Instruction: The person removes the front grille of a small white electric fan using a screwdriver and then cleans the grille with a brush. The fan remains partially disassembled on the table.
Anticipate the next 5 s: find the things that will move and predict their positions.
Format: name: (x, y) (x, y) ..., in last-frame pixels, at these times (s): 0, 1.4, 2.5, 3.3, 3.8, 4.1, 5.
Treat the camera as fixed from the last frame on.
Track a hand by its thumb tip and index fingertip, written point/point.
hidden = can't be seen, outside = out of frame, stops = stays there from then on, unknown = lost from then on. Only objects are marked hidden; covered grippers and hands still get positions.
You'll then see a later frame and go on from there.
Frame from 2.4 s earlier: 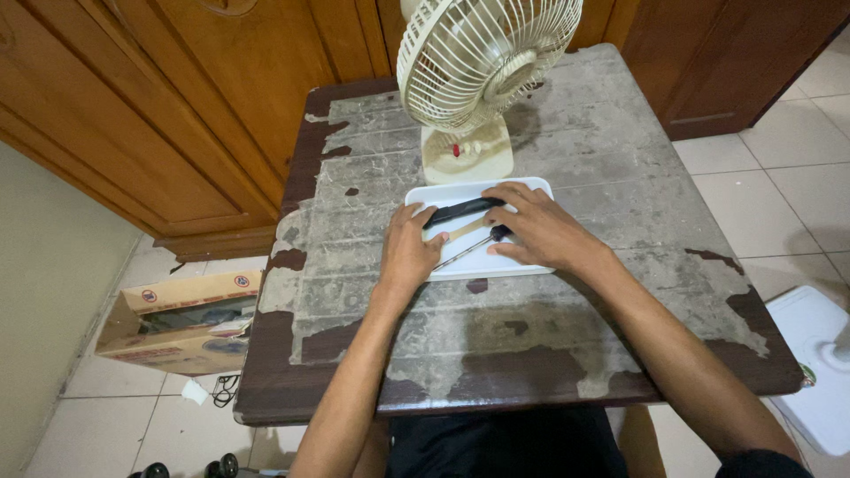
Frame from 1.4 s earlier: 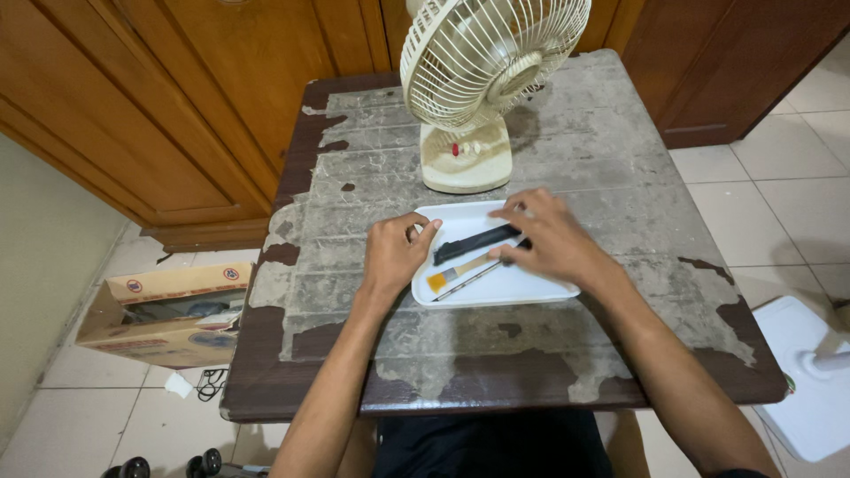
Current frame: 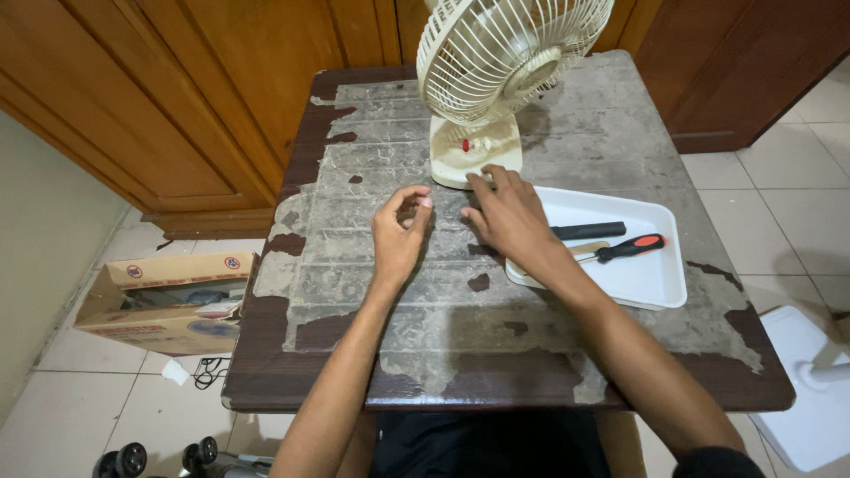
small white electric fan: (498, 77) (482, 105) (465, 150) (420, 126) (419, 126) (413, 125) (399, 125)
left hand: (429, 200)/(428, 190) (396, 186)/(390, 173) (408, 187)/(405, 171) (411, 192)/(409, 181) (407, 197)/(400, 175) (394, 209)/(368, 171) (329, 199)/(286, 146)
right hand: (464, 213)/(472, 174) (446, 237)/(427, 200) (498, 191)/(449, 186) (499, 128)/(439, 141) (499, 158)/(471, 152) (482, 167)/(518, 84) (478, 128)/(545, 54)

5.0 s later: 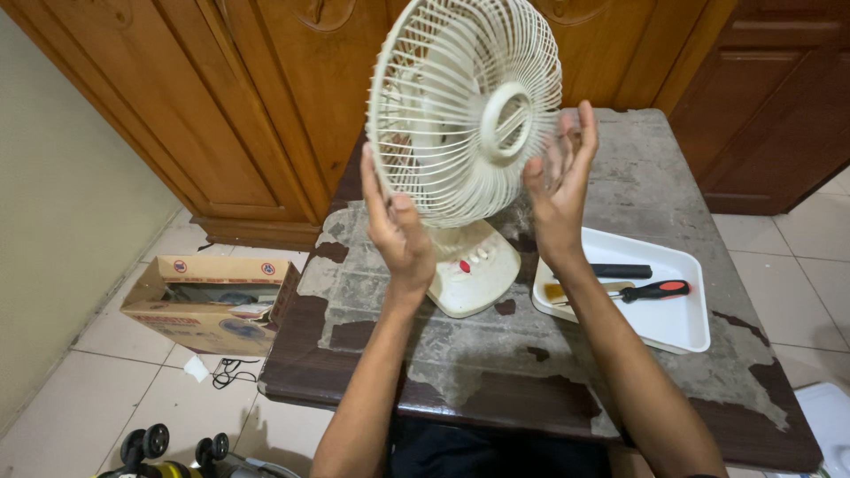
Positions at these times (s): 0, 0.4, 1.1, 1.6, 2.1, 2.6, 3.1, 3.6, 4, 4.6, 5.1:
small white electric fan: (461, 149) (460, 150) (484, 187) (491, 235) (485, 204) (485, 211) (497, 218) (507, 226) (515, 229) stops
left hand: (402, 197)/(370, 153) (353, 185)/(356, 142) (401, 252)/(371, 180) (406, 323)/(370, 234) (404, 281)/(379, 201) (396, 285)/(372, 205) (488, 212)/(472, 143) (600, 152)/(568, 129) (602, 147)/(570, 128) (600, 151)/(569, 126) (612, 164)/(574, 137)
right hand: (529, 157)/(589, 107) (533, 175)/(553, 141) (544, 259)/(585, 196) (525, 291)/(528, 277) (527, 267)/(534, 229) (527, 276)/(566, 206) (540, 275)/(617, 201) (488, 291)/(617, 174) (494, 279)/(611, 171) (507, 272)/(600, 184) (612, 205)/(621, 180)

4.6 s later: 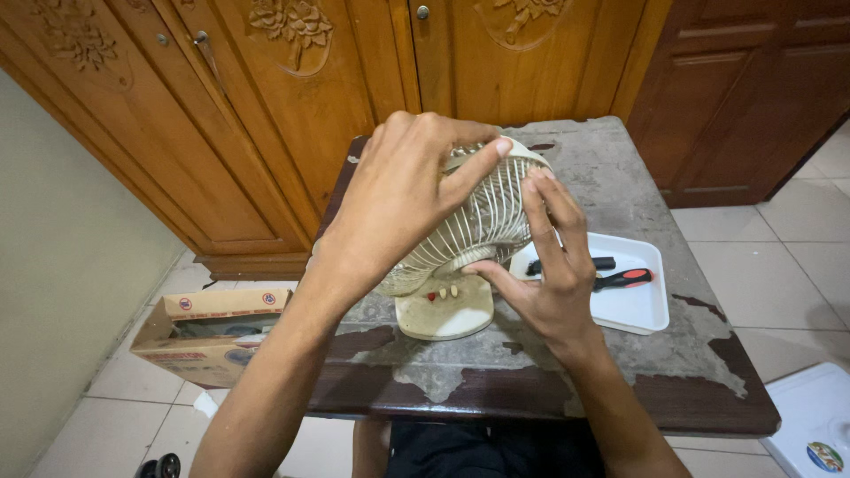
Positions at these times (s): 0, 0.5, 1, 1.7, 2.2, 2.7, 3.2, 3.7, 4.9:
small white electric fan: (454, 228) (456, 232) (452, 226) (454, 229) (451, 224) (448, 222) (445, 228) (435, 223) (449, 234)
left hand: (507, 156)/(487, 138) (525, 166)/(498, 146) (513, 154)/(496, 152) (534, 155)/(515, 150) (532, 147)/(520, 140) (521, 147)/(507, 139) (521, 148)/(504, 141) (485, 133)/(474, 135) (524, 138)/(504, 127)
right hand: (463, 272)/(522, 184) (543, 202)/(549, 180) (531, 178)/(536, 158) (535, 184)/(535, 200) (536, 185)/(534, 215) (532, 195)/(537, 193) (424, 290)/(515, 178) (433, 275)/(500, 170) (516, 179)/(531, 189)

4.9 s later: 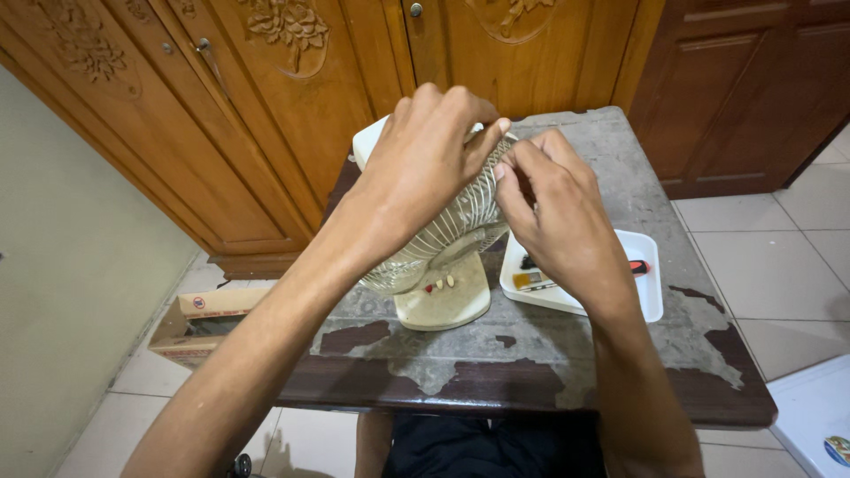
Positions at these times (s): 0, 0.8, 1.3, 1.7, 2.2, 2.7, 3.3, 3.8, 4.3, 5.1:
small white electric fan: (441, 226) (442, 221) (442, 224) (440, 223) (441, 218) (441, 231) (425, 211) stops
screwdriver with red and black handle: (634, 268) (634, 268) (634, 268) (634, 268) (634, 268) (634, 268) (592, 275) (600, 260) (589, 253) (638, 212)
left hand: (504, 128)/(486, 118) (512, 129)/(488, 124) (509, 124)/(487, 117) (503, 121)/(480, 109) (505, 128)/(486, 120) (527, 163)/(498, 145) (553, 311)/(567, 299) (504, 283)/(512, 276) (526, 297)/(530, 292) (512, 266)/(499, 262)
right hand: (498, 168)/(514, 178) (508, 180)/(514, 187) (510, 174)/(508, 137) (505, 185)/(499, 152) (493, 203)/(494, 170) (534, 187)/(526, 173) (606, 281)/(597, 267) (615, 272)/(607, 252) (612, 261)/(606, 238) (670, 190)/(651, 192)

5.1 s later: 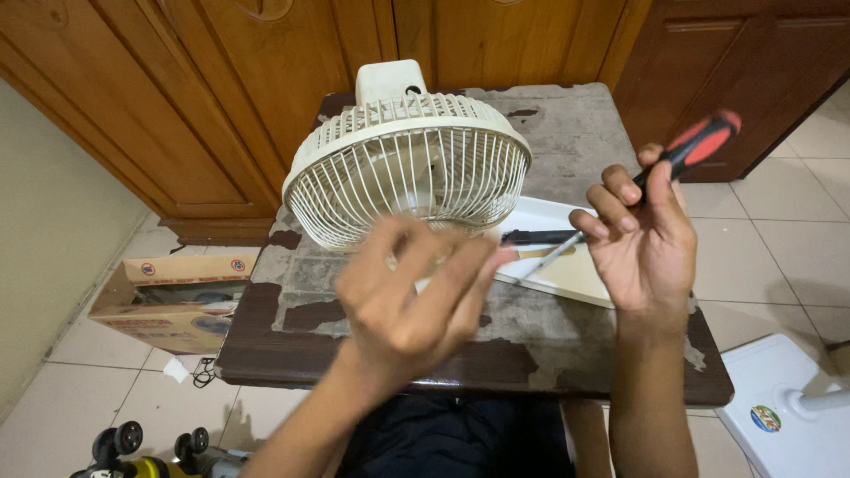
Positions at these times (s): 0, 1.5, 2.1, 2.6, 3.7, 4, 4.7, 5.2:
small white electric fan: (405, 179) (376, 177) (357, 182) (366, 179) (365, 196) stops
screwdriver with red and black handle: (637, 193) (489, 253) (419, 273) (403, 274) (497, 213) (491, 212) (481, 193) (494, 199)
left hand: (504, 247)/(490, 242) (329, 163)/(318, 118) (313, 238)/(230, 121) (296, 240)/(244, 118) (272, 248)/(246, 143) (266, 237)/(252, 147) (268, 238)/(249, 148) (264, 225)/(245, 143)
right hand: (668, 170)/(650, 171) (455, 261)/(452, 266) (389, 288)/(389, 262) (379, 292)/(373, 262) (644, 191)/(549, 235) (651, 205)/(532, 236) (626, 162)/(530, 213) (633, 178)/(535, 217)

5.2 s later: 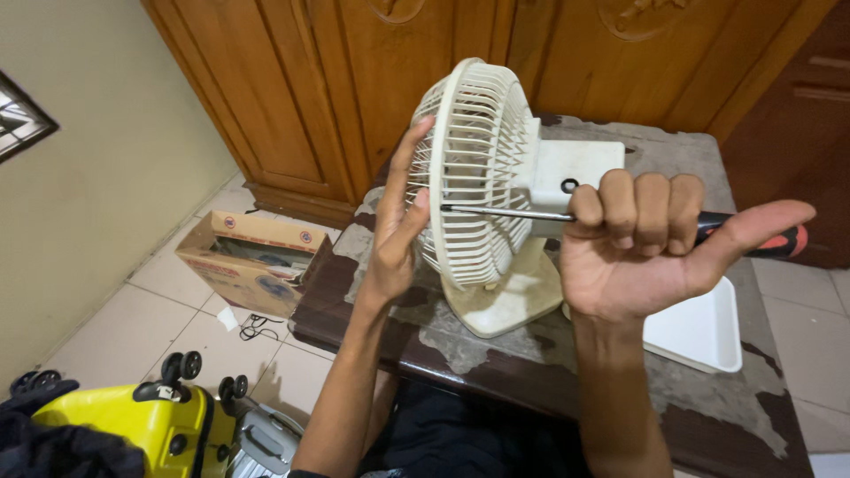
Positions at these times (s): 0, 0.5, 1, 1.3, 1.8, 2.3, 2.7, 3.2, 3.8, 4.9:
screwdriver with red and black handle: (631, 223) (612, 212) (612, 226) (619, 269) (606, 219) (572, 228) (587, 251) (687, 255) (644, 301) (606, 313)
left hand: (428, 197)/(425, 125) (433, 191)/(430, 117) (435, 195)/(429, 122) (431, 188)/(428, 124) (427, 188)/(428, 124) (392, 178)/(428, 129) (404, 178)/(428, 122) (415, 183)/(422, 123) (438, 202)/(424, 144) (435, 223)/(408, 160)
right hand: (788, 234)/(673, 249) (790, 203)/(668, 244) (785, 237)/(674, 259) (797, 348)/(657, 314) (763, 214)/(655, 253) (695, 217)/(600, 256) (664, 243)/(588, 267) outside/(776, 286) (596, 313)/(613, 288) (485, 271)/(537, 203)

